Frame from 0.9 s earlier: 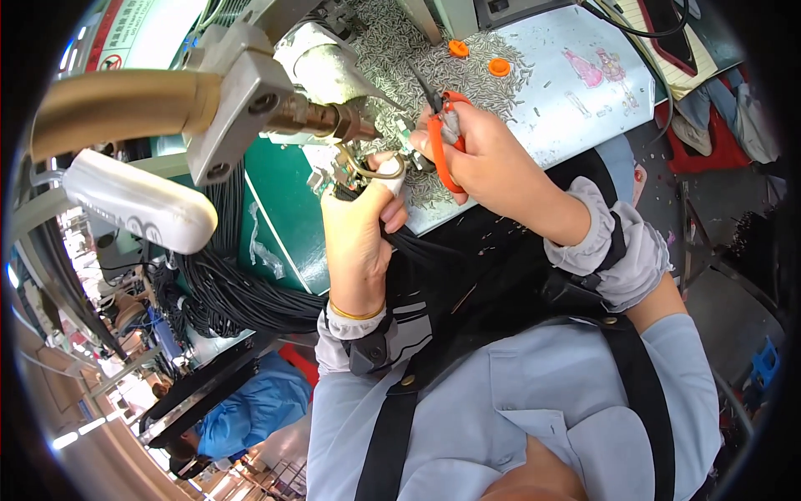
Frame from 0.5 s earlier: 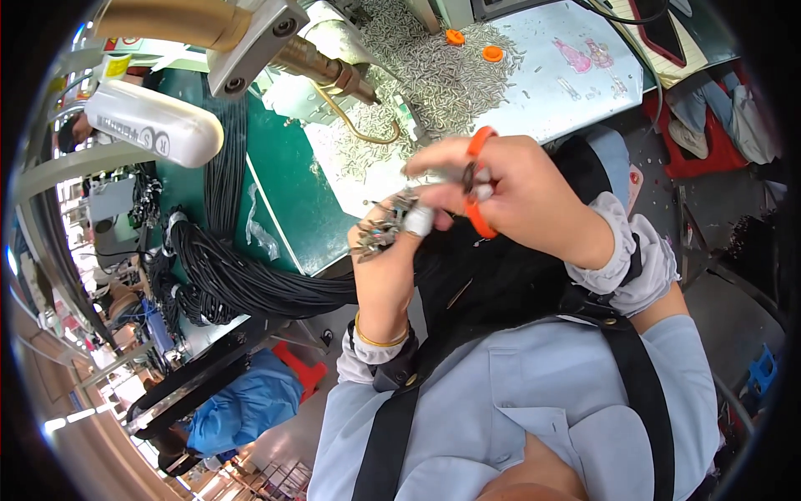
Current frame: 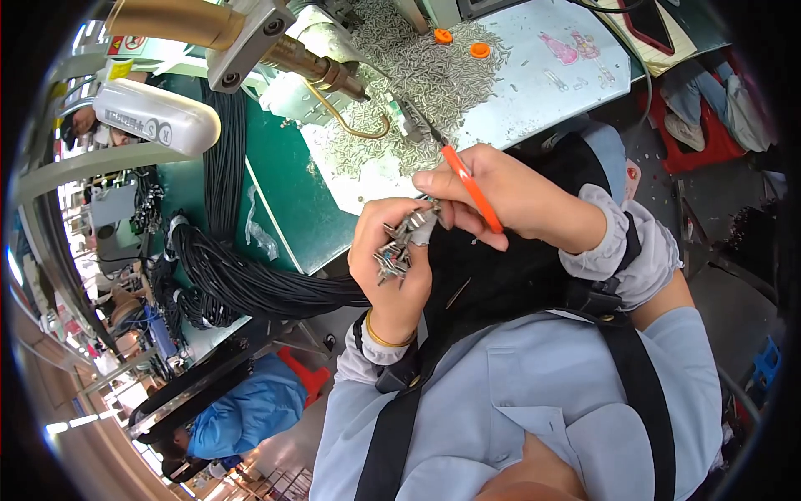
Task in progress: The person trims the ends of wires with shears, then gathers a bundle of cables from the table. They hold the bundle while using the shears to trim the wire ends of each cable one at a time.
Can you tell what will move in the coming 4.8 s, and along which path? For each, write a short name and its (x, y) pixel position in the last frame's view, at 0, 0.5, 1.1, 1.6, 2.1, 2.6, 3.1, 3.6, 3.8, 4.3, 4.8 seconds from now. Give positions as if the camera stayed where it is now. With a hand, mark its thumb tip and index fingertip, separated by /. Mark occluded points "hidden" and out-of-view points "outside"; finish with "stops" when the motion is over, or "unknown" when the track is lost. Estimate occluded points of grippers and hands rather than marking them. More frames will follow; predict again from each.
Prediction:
orange-handled shears: (458, 169) (478, 224) (475, 193) (481, 237) (484, 201) (456, 217) (427, 88) (424, 92) (423, 93) (482, 142) (467, 170)
bundle of black cables with metal connectors: (400, 244) (377, 221) (378, 233) (393, 255) (379, 240) (365, 233) (352, 148) (353, 146) (352, 147) (365, 213) (383, 233)
left hand: (421, 211)/(411, 204) (413, 214)/(406, 196) (415, 216)/(404, 200) (428, 235)/(412, 217) (417, 223)/(399, 204) (406, 216)/(388, 202) (376, 126)/(377, 122) (371, 127)/(378, 124) (374, 126)/(378, 122) (402, 191)/(393, 169) (420, 210)/(405, 198)
right hand: (430, 192)/(445, 211) (452, 199)/(442, 189) (440, 198)/(438, 192) (455, 210)/(445, 194) (445, 199)/(445, 194) (440, 230)/(473, 218) (406, 104)/(424, 112) unknown

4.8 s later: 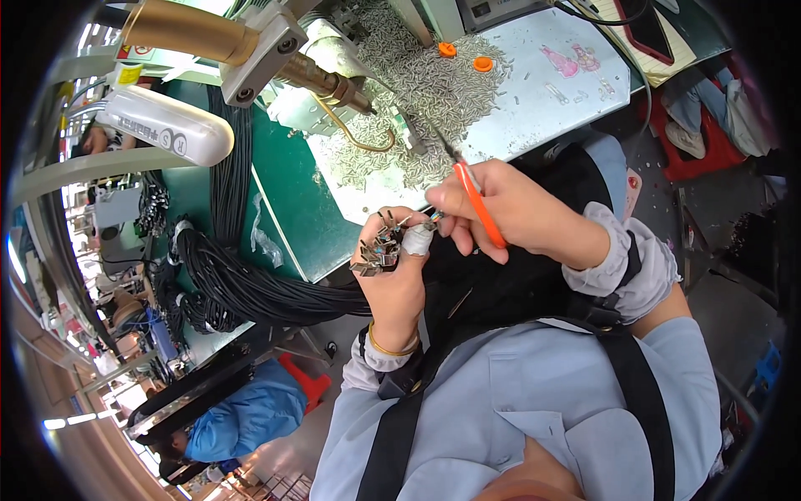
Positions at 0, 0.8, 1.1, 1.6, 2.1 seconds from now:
orange-handled shears: (468, 184) (462, 237) (476, 208) (458, 225) (430, 106)
bundle of black cables with metal connectors: (386, 245) (394, 246) (375, 232) (360, 236) (356, 157)
left hand: (422, 223)/(408, 211) (423, 226)/(410, 215) (419, 228)/(408, 209) (405, 216)/(396, 201) (380, 142)/(379, 140)
right hand: (439, 212)/(451, 221) (463, 217)/(442, 209) (444, 214)/(449, 206) (449, 245)/(479, 231) (411, 125)/(429, 130)

